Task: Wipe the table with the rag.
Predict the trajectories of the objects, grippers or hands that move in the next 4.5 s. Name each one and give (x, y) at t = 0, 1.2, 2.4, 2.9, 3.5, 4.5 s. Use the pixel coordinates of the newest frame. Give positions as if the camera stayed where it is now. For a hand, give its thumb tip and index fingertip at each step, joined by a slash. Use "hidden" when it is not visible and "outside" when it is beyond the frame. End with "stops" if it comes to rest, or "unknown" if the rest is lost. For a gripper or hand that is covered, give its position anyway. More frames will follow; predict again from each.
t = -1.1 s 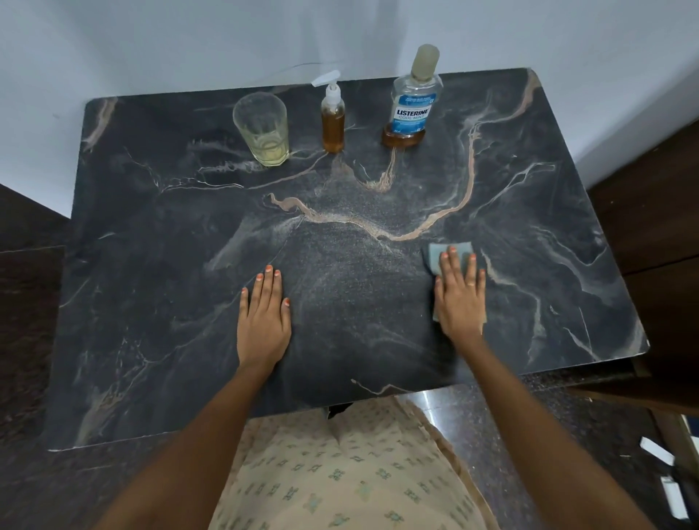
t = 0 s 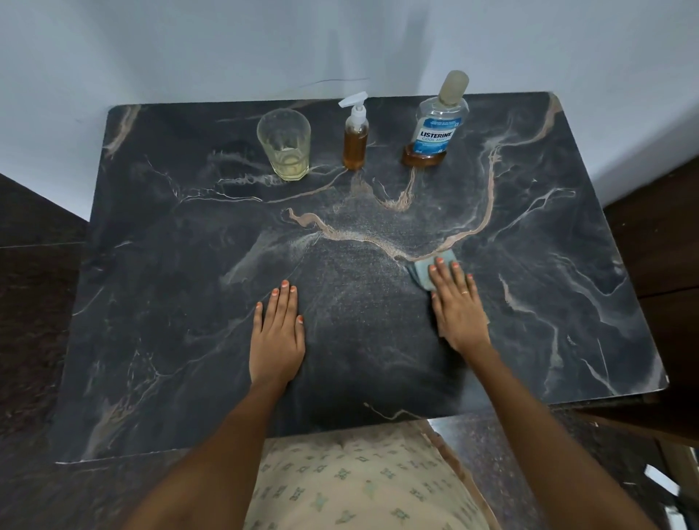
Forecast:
grey-green folded rag: (449, 291) (463, 283) (367, 292) (423, 298) (440, 376) (502, 331)
right hand: (436, 294)/(434, 267) (449, 281)/(452, 258) (353, 307)/(350, 279) (406, 296)/(409, 271) (426, 382)/(425, 352) (484, 327)/(490, 302)

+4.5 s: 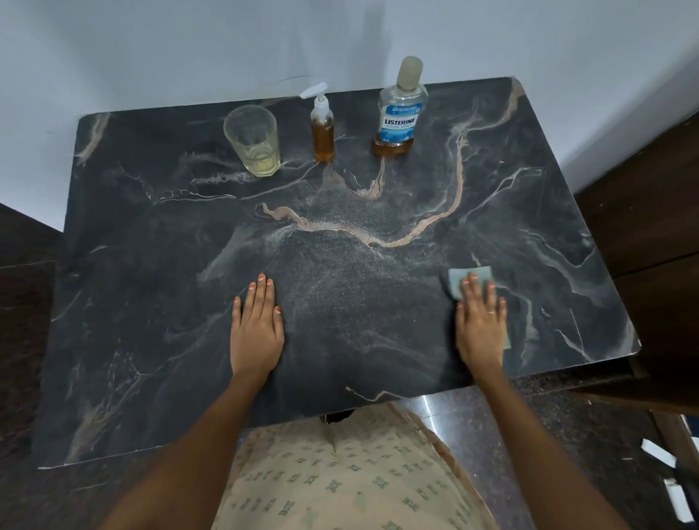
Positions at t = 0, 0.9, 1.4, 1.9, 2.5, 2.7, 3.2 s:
grey-green folded rag: (478, 308) (363, 265) (353, 279) (311, 252) (203, 181) (202, 165) (206, 164)
left hand: (276, 308)/(267, 282) (281, 303)/(271, 278) (341, 277)/(328, 266) (296, 249)/(287, 240) (189, 189)/(188, 178) (190, 175)/(188, 161) (194, 182)/(190, 164)
right hand: (460, 306)/(465, 281) (344, 263)/(347, 237) (367, 279)/(364, 261) (329, 253)/(322, 232) (223, 191)/(219, 168) (220, 177)/(221, 151) (224, 182)/(226, 157)

